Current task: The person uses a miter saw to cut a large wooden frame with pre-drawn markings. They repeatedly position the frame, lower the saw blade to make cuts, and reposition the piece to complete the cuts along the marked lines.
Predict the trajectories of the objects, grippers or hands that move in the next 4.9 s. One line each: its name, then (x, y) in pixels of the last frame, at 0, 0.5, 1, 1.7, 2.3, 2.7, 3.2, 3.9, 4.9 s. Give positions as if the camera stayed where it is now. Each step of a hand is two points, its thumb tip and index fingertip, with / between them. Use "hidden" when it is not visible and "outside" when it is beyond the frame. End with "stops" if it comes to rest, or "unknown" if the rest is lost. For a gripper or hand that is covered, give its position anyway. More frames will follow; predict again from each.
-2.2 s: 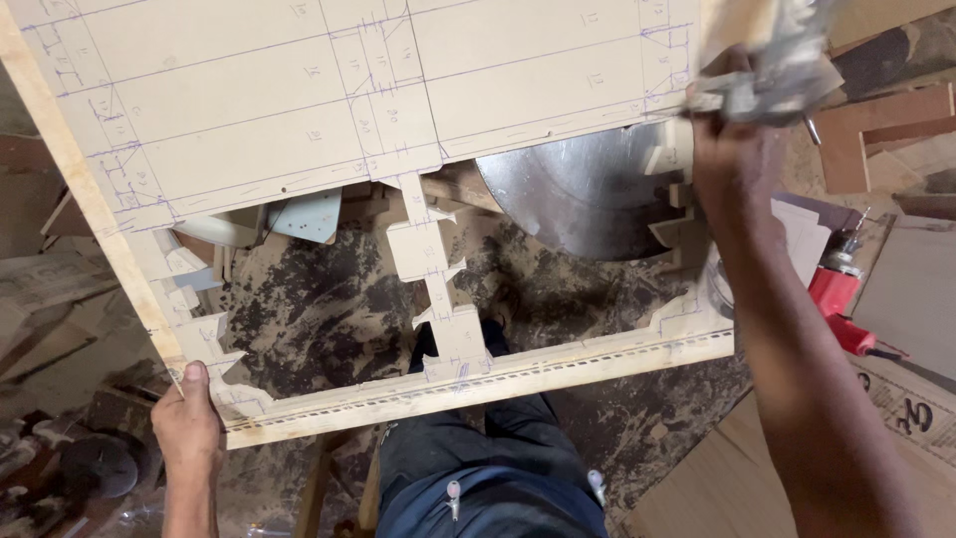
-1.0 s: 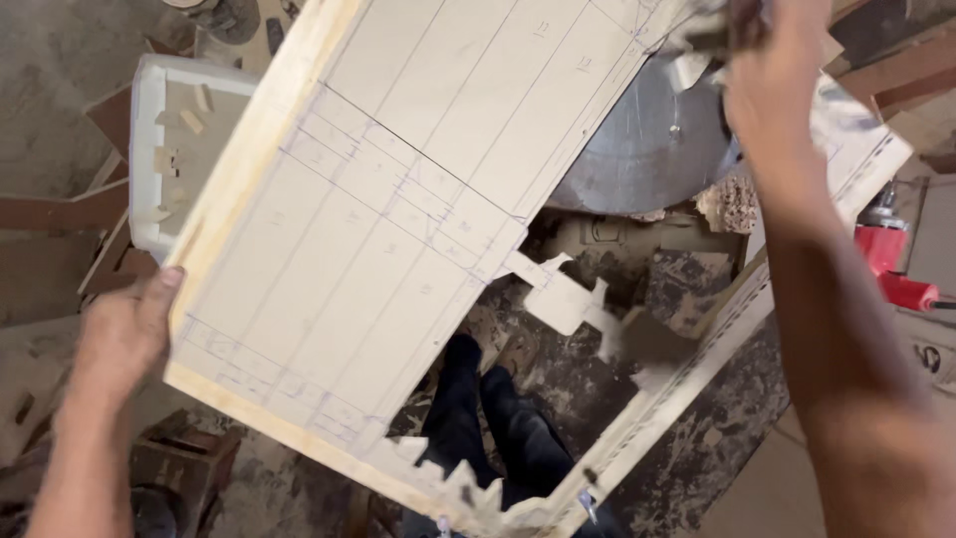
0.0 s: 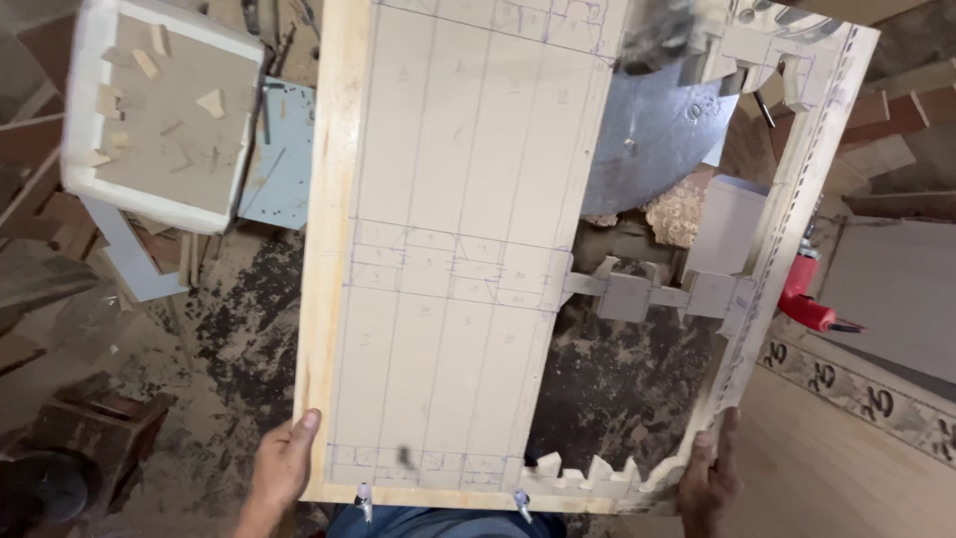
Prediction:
left hand: (310, 412)/(323, 424) (311, 429)/(319, 436) (305, 416)/(304, 417) (562, 65)/(557, 4) (565, 60)/(558, 5) (567, 57)/(557, 3) (564, 57)/outside (562, 51)/outside (565, 42)/outside

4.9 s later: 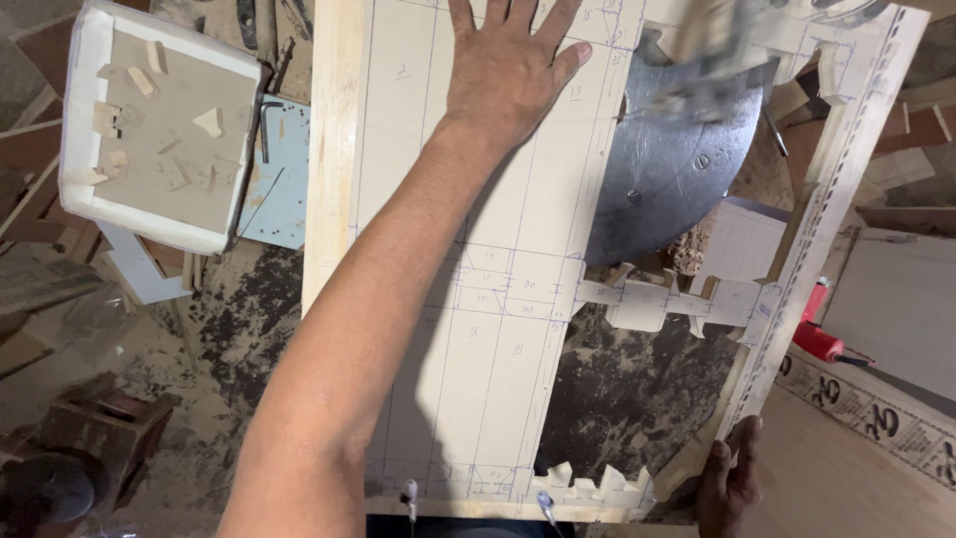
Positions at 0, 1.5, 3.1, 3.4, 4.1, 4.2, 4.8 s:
large wooden frame with marked board: (548, 285) (543, 283) hidden (517, 259) (538, 217) (551, 216) (582, 224)
right hand: (721, 446)/(754, 426) (713, 451)/(746, 428) (746, 344)/(748, 321) (707, 186)/(723, 150) (641, 466)/(590, 426) (636, 466)/(590, 424) (642, 437)/(619, 411)

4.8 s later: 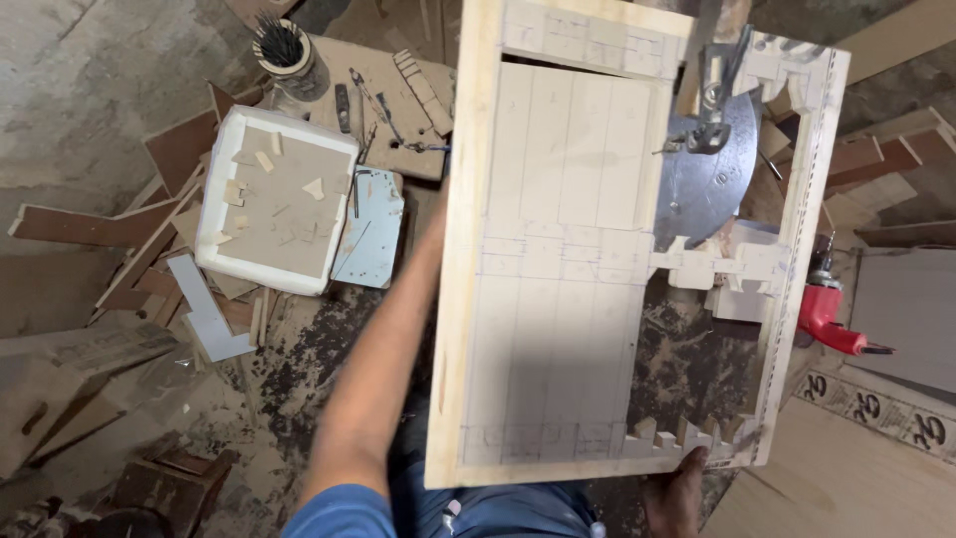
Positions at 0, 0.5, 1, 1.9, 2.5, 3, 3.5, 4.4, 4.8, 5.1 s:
large wooden frame with marked board: (624, 254) (636, 238) (648, 172) (517, 166) (529, 226) (577, 211) (613, 216) stops
rectangular cut-out board panel: (568, 149) (355, 163) (427, 253) (767, 293) (745, 316) stops
left hand: (482, 169)/(494, 171) (327, 203)/(311, 196) (370, 286)/(371, 267) (437, 336)/(407, 312) (404, 377)/(388, 393) (422, 343)/(410, 354) (483, 176)/(460, 171) (475, 160)/(454, 158) stops
right hand: (705, 453)/(678, 432) (703, 437)/(676, 413) (688, 385)/(651, 390) (764, 321)/(739, 323) (676, 230)/(677, 229) (801, 358)/(773, 346) (766, 369)/(796, 346) stops

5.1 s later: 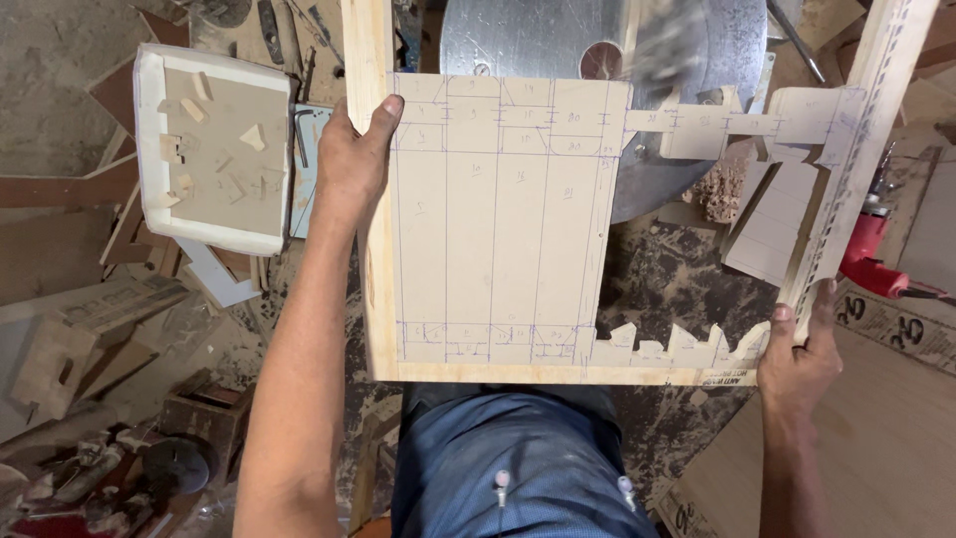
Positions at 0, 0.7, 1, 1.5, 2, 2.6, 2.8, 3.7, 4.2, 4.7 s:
large wooden frame with marked board: (612, 120) (615, 122) (615, 117) (618, 121) (619, 121) (623, 120) (627, 114) (620, 110) (625, 105) (631, 99)
right hand: (787, 306)/(831, 279) (790, 310)/(835, 281) (787, 310)/(829, 283) (785, 317)/(830, 289) (786, 316)/(831, 288) (800, 306)/(847, 276) (804, 298)/(849, 273) (793, 300)/(840, 271) (799, 296)/(847, 263) (812, 281)/(856, 252)

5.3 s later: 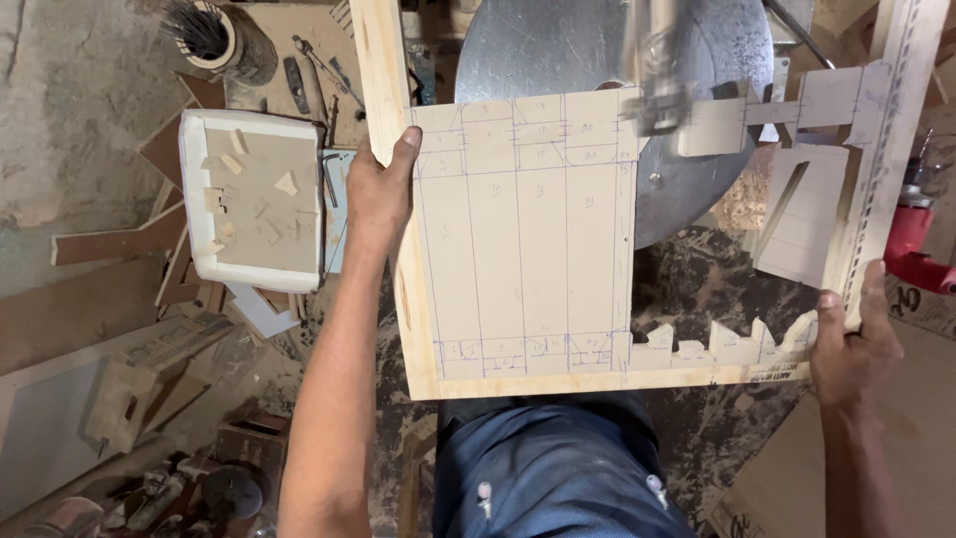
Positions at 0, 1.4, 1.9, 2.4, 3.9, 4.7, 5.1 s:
large wooden frame with marked board: (627, 126) (660, 138) (660, 138) (661, 141) (666, 135) stops
left hand: (414, 130)/(401, 131) (451, 143)/(444, 133) (448, 141)/(438, 136) (449, 140)/(440, 134) (452, 139)/(440, 137) (453, 141)/(442, 141) (452, 134)/(441, 128)
right hand: (833, 298)/(878, 269) (856, 317)/(898, 287) (858, 313)/(899, 285) (860, 318)/(899, 285) (866, 310)/(909, 286) (870, 311)/(911, 285) (866, 317)/(909, 296)

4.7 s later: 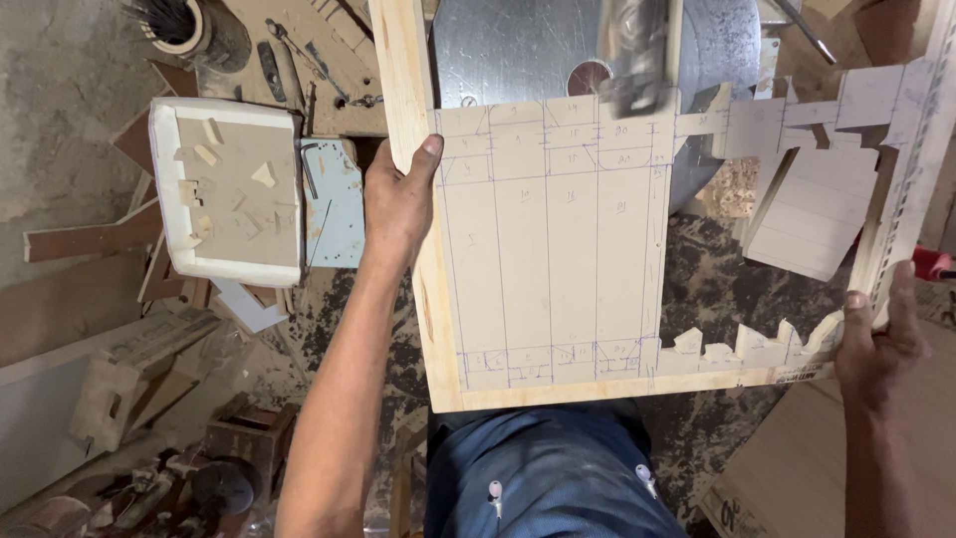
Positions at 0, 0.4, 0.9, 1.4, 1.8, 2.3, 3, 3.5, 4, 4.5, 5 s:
large wooden frame with marked board: (662, 127) (662, 124) (662, 122) (656, 121) (661, 119) (672, 115) (676, 107) (676, 112) (670, 111) (670, 115) (687, 60)
left hand: (436, 139)/(426, 138) (435, 132)/(424, 125) (434, 131)/(423, 124) (430, 128)/(419, 124) (432, 124)/(417, 121) (439, 126)/(421, 120) (440, 123)/(427, 123) (444, 133)/(432, 131) (442, 135)/(429, 133) (466, 221)/(442, 212) (448, 190)/(430, 184)
right hand: (863, 300)/(904, 273) (859, 306)/(902, 284) (867, 300)/(909, 270) (859, 310)/(904, 277) (867, 301)/(912, 273) (881, 292)/(932, 270) (882, 282)/(903, 264) (883, 277)/(910, 259) (888, 278)/(927, 249) (926, 276)/(948, 262) (899, 248)/(877, 223)

